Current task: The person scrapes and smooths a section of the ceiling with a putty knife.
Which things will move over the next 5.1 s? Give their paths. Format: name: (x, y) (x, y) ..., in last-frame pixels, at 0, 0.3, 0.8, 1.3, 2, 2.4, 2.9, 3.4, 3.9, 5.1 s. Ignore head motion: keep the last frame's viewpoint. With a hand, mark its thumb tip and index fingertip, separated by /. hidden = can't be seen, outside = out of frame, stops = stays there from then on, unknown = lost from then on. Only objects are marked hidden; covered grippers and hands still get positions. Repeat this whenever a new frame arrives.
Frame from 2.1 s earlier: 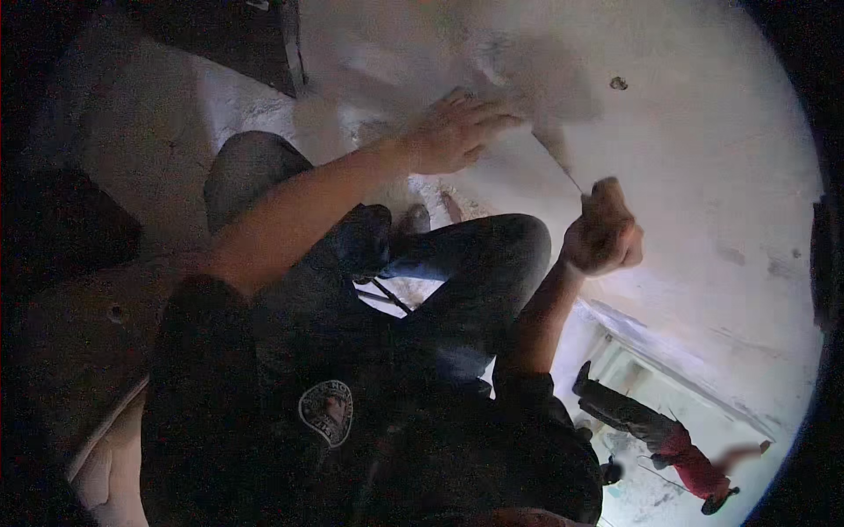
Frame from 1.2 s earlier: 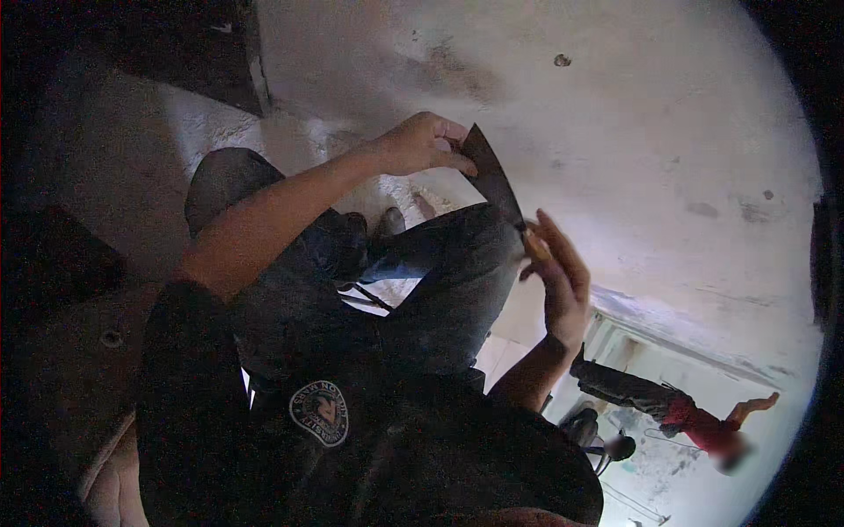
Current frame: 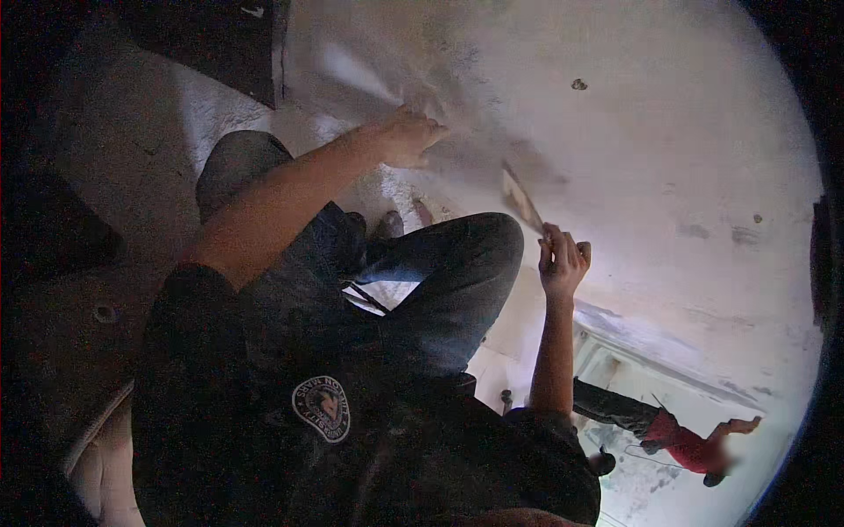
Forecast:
putty knife with yellow handle: (530, 215) (526, 210) (515, 204) (497, 196) (475, 202) (430, 124) (439, 119) (436, 112) (437, 105) (410, 121)
left hand: (424, 164)/(447, 133) (420, 163)/(444, 131) (418, 159)/(438, 127) (409, 157)/(423, 125) (353, 6)/outside (328, 6)/outside (327, 7)/outside outside outside (429, 132)/(393, 91)
right hand: (541, 231)/(548, 223) (541, 228)/(547, 217) (531, 223)/(535, 207) (503, 230)/(507, 221) (484, 238)/(489, 226) (447, 185)/(459, 150) (442, 164)/(451, 131) (436, 166)/(444, 128) (442, 157)/(449, 122) (419, 177)/(421, 172)

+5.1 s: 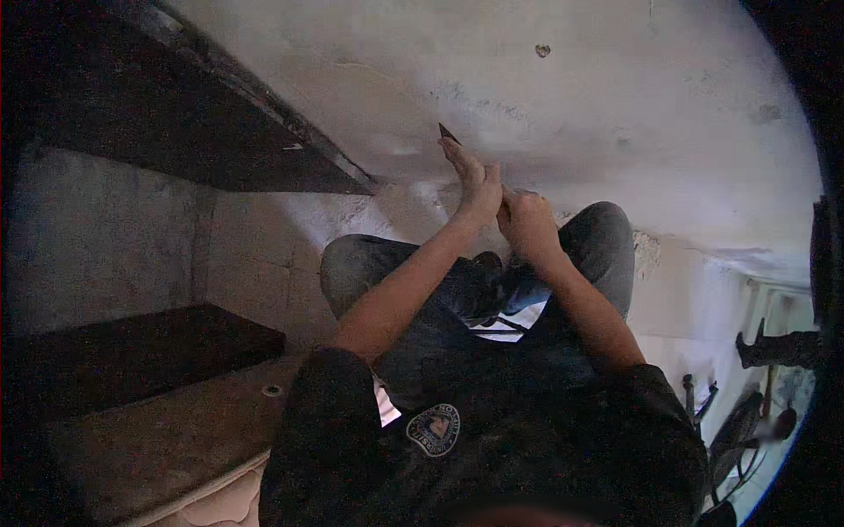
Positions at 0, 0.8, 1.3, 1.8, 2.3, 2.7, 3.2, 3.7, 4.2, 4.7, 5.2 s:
putty knife with yellow handle: (472, 161) (466, 158) (451, 153) (455, 151) (456, 148) (444, 134) (441, 141) (448, 136) (451, 140) (438, 134) (456, 144)
left hand: (495, 160)/(447, 141) (489, 163)/(437, 130) (475, 150)/(421, 126) (480, 159)/(427, 124) (473, 148)/(418, 112) (465, 145)/(410, 113) (464, 141)/(405, 105) (468, 148)/(414, 110) (479, 149)/(415, 110) (466, 147)/(405, 107) (482, 153)/(411, 107)
right hand: (504, 206)/(504, 201) (495, 207)/(496, 202) (481, 197)/(485, 195) (479, 203)/(484, 200) (470, 188)/(473, 183) (469, 187)/(473, 180) (467, 191)/(471, 188) (471, 184)/(472, 177) (479, 189)/(479, 183) (471, 189)/(472, 181) (482, 193)/(480, 184)

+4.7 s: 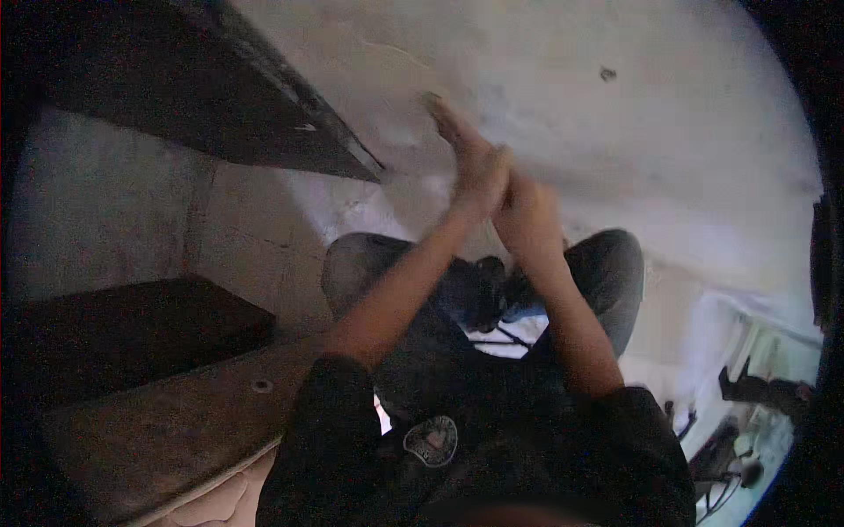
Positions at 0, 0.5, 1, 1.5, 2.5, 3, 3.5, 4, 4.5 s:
putty knife with yellow handle: (475, 138) (496, 155) (481, 135) (484, 155) (447, 143) (493, 197) (509, 216) (490, 224) (472, 236)
left hand: (502, 157)/(443, 103) (521, 169)/(452, 105) (510, 152)/(444, 95) (501, 161)/(442, 101) (471, 146)/(416, 98) (487, 132)/(428, 97) (527, 212)/(510, 176) (477, 168)/(460, 167) (486, 226)/(463, 218)
right hand: (502, 203)/(503, 194) (516, 212)/(514, 202) (508, 190)/(505, 182) (491, 196)/(489, 184) (460, 184)/(459, 169) (511, 217)/(508, 204) (515, 225)/(518, 218) (506, 238)/(520, 235) (496, 244)/(518, 245)

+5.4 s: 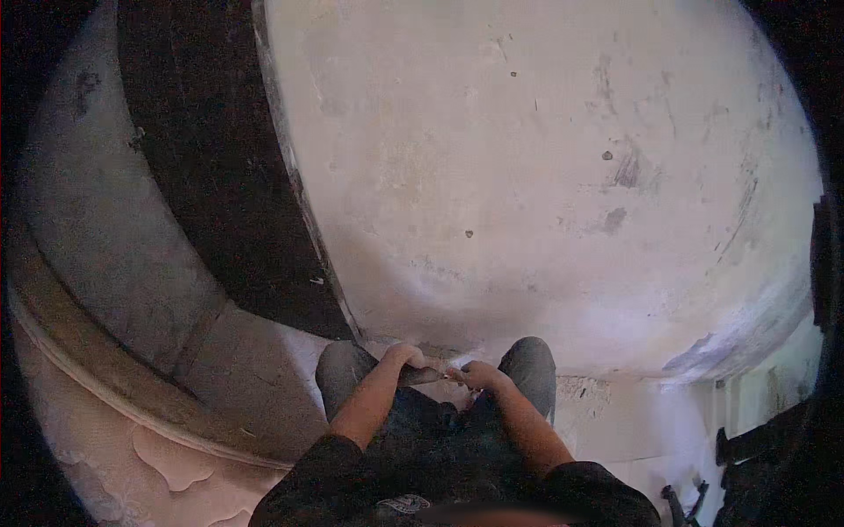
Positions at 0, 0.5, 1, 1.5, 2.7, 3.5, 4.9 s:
putty knife with yellow handle: (437, 373) (439, 363) (443, 335) (430, 306) (431, 303) (429, 302) (439, 309)
left hand: (423, 363)/(416, 358) (437, 350)/(424, 342) (429, 307)/(404, 296) (406, 287)/(426, 299) (418, 281)/(437, 293) (411, 276)/(433, 283) (420, 280)/(442, 295)
right hand: (445, 371)/(461, 383) (449, 367)/(465, 372) (456, 350)/(465, 343) (439, 322)/(445, 313) (441, 327)/(437, 306) (433, 321)/(432, 303) (436, 322)/(436, 305)

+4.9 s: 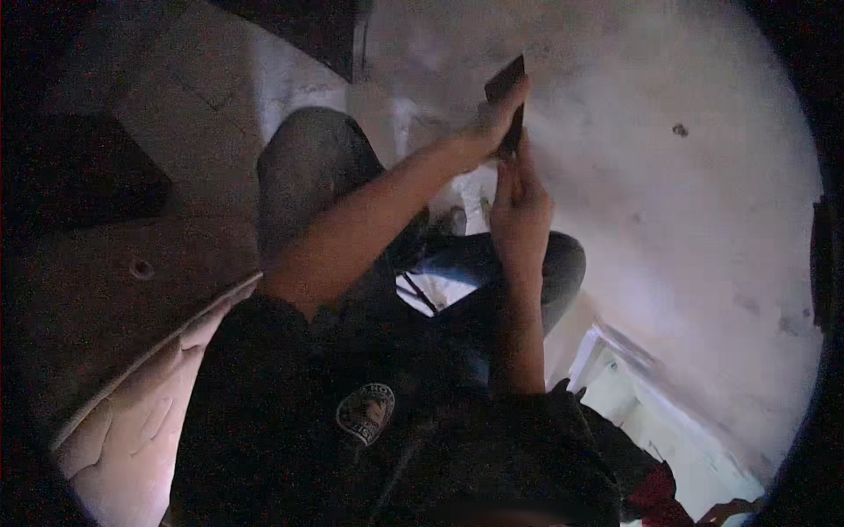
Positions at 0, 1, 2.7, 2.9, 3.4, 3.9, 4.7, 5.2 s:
putty knife with yellow handle: (512, 129) (498, 118) (498, 182) (495, 178) (493, 176) (468, 179) (461, 184) (461, 186)
left hand: (512, 71)/(517, 102) (511, 71)/(509, 99) (504, 57)/(478, 45) (499, 50)/(480, 45) (493, 51)/(483, 45) (483, 46)/(478, 44) (490, 46)/(483, 40) (491, 47)/(484, 40)
right hand: (505, 157)/(518, 129) (498, 152)/(510, 124) (489, 209)/(496, 198) (480, 206)/(491, 194) (477, 204)/(490, 191) (466, 209)/(473, 196) (463, 212)/(468, 198) (461, 212)/(465, 202)

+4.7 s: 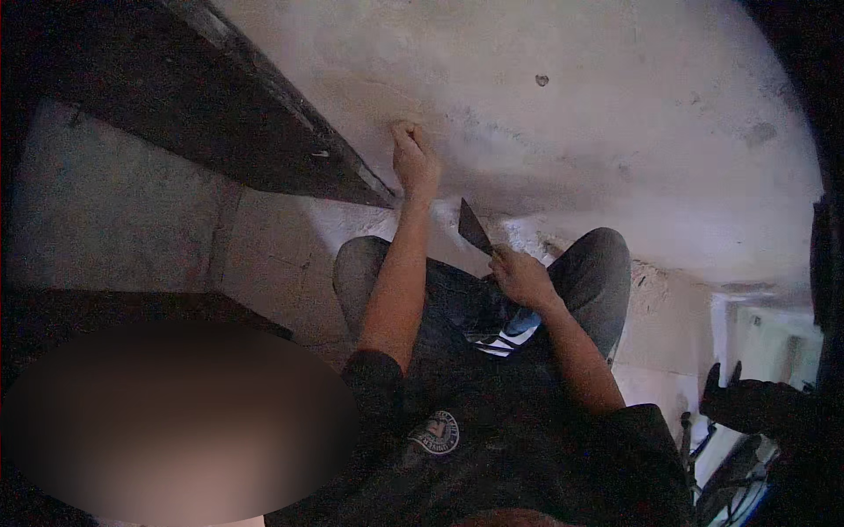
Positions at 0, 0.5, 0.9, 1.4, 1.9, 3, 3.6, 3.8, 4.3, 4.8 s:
putty knife with yellow handle: (483, 241) (483, 243) (483, 242) (483, 239) (482, 239) (485, 242) (490, 219) (485, 198) (466, 169) (463, 167)
left hand: (420, 129)/(415, 128) (420, 129)/(413, 129) (416, 130)/(408, 134) (404, 134)/(396, 137) (406, 129)/(399, 135) (425, 126)/(413, 121) (456, 161)/(428, 150) (468, 151)/(440, 169) (456, 131)/(472, 153) (448, 129)/(471, 145)
right hand: (494, 262)/(497, 249) (494, 263)/(497, 253) (495, 263)/(498, 251) (495, 261)/(499, 247) (497, 261)/(501, 250) (500, 263)/(502, 249) (502, 246)/(502, 228) (496, 232)/(493, 204) (477, 198)/(470, 166) (468, 191)/(463, 162)

